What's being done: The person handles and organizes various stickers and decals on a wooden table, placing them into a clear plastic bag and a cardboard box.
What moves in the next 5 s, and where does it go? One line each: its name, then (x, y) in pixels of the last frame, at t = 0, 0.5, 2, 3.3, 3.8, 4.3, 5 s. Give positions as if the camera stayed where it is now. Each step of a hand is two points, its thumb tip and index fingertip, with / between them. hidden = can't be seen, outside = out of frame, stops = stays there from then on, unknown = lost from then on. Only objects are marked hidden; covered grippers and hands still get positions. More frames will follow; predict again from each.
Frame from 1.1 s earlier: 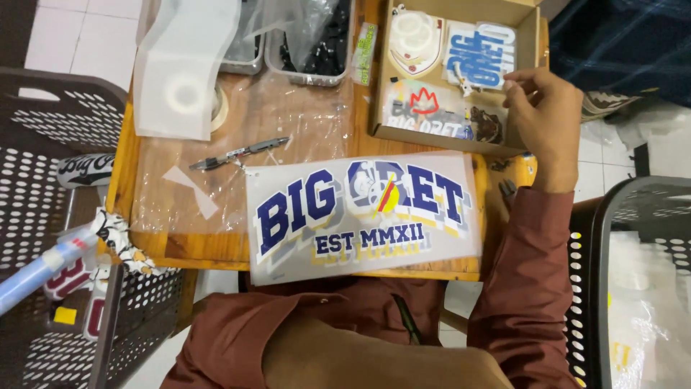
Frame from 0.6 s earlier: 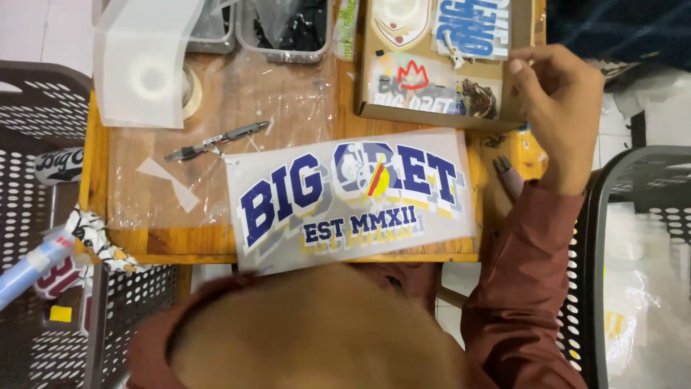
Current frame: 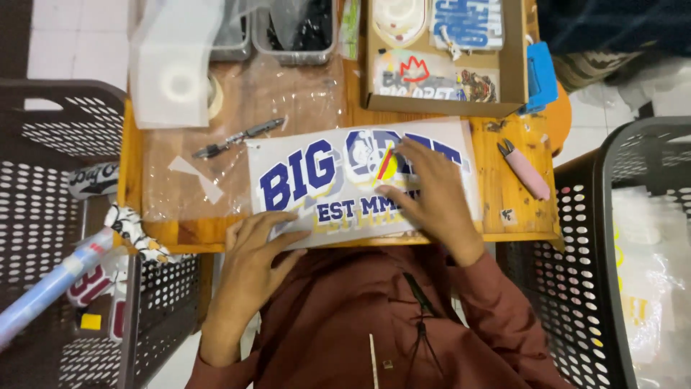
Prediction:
straw-hat skull sticker: (378, 160) (370, 164) (404, 77) (344, 67) stops
striped "awesome" decal sheet: hidden hidden hidden (606, 252) (592, 259) outside (247, 171)
left hand: (304, 257)/(307, 234) (299, 255)/(291, 225) (283, 228)/(281, 214) unknown
right hand: (382, 191)/(399, 148) (369, 192)/(388, 142) (420, 63)/(426, 59) (647, 266)/(644, 258) (587, 273)/(593, 265) outside (323, 219)/(302, 150)

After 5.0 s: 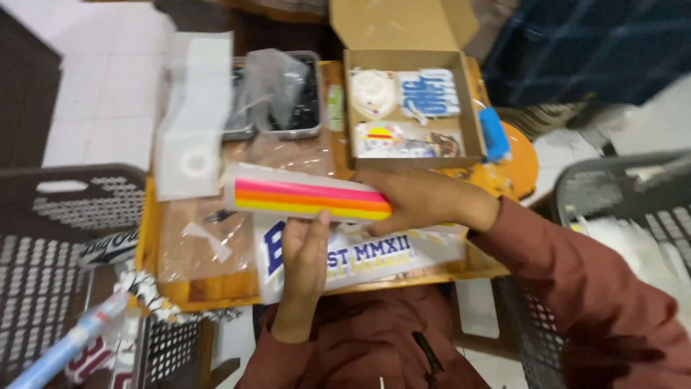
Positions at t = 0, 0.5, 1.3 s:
striped "awesome" decal sheet: (315, 198) (336, 183) (398, 174)
left hand: (330, 221)/(321, 196) (334, 195)/(322, 177) (367, 210)/(353, 191)
right hand: (370, 236)/(355, 187) (357, 214)/(361, 185) (448, 160)/(453, 145)

